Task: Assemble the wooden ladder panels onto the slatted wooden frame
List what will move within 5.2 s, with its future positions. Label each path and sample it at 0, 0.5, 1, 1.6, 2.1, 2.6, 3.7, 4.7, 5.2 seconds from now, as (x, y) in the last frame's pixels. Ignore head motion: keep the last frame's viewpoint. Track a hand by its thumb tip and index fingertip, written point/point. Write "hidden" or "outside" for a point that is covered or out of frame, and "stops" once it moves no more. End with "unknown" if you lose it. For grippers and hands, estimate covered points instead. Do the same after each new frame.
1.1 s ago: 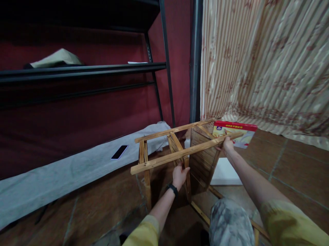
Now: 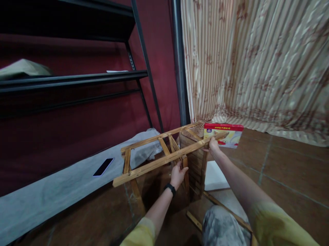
slatted wooden shelf: (180, 168) (181, 171) (182, 174) (184, 173) (183, 175) (182, 175) (179, 172) (177, 174) (177, 175)
right hand: (212, 137)/(209, 138) (215, 139)/(211, 140) (216, 139)/(212, 139) (216, 138)/(212, 138) (217, 142)/(214, 143) stops

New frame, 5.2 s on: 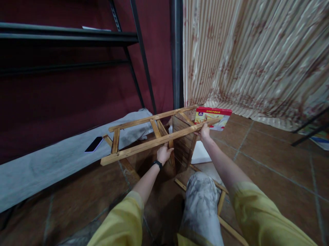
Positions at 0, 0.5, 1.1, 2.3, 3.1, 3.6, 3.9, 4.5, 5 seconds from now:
small metal screw: hidden hidden hidden hidden hidden (165, 175) (171, 172) (170, 125) (170, 128)
left hand: (173, 148)/(169, 143) (172, 149)/(168, 144) (171, 149)/(168, 145) (171, 149)/(166, 145) (172, 150)/(167, 147) (166, 175)/(167, 169) (171, 167)/(169, 163) (169, 127)/(166, 128) (170, 132)/(169, 133)

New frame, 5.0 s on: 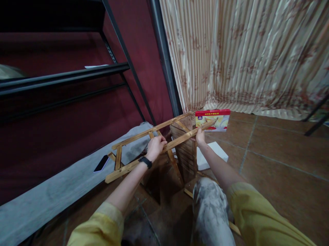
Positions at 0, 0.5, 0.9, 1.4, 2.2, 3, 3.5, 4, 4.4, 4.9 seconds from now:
left hand: (166, 142)/(166, 143) (169, 145)/(169, 145) (170, 144)/(168, 145) (169, 144)/(167, 144) (169, 145)/(168, 147) (169, 144)/(169, 147) (168, 145)/(167, 147) (168, 145)/(167, 148) (166, 145)/(167, 148) (166, 149)/(166, 147)
right hand: (200, 128)/(197, 129) (200, 128)/(198, 129) (200, 128)/(198, 128) (200, 128)/(198, 128) (200, 128)/(198, 128) (200, 128)/(198, 128) (200, 128)/(197, 129) (202, 130)/(197, 132) (201, 140)/(200, 141) (198, 154)/(199, 153)

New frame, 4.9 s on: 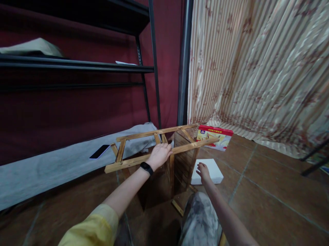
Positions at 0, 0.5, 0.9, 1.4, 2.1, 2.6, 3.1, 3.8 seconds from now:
wooden ladder panel: (158, 140) (158, 140) (158, 140) (158, 140) (159, 147) (162, 148) (161, 147) (155, 146)
slatted wooden shelf: (129, 178) (129, 178) (129, 178) (129, 178) (126, 183) (130, 174) (134, 172) (138, 175)
left hand: (172, 153)/(172, 151) (158, 221)/(156, 215) (143, 234)/(141, 238) (118, 232)/(120, 232) (104, 163)/(100, 160) (109, 151)/(107, 147) (118, 146)/(121, 142) (121, 146)/(124, 141)
right hand: (199, 166)/(199, 165) (159, 228)/(157, 220) outside/(139, 242) (142, 245)/(135, 232) (142, 140)/(139, 138) (125, 141)/(123, 137) (123, 140)/(121, 139) (117, 142)/(117, 139)

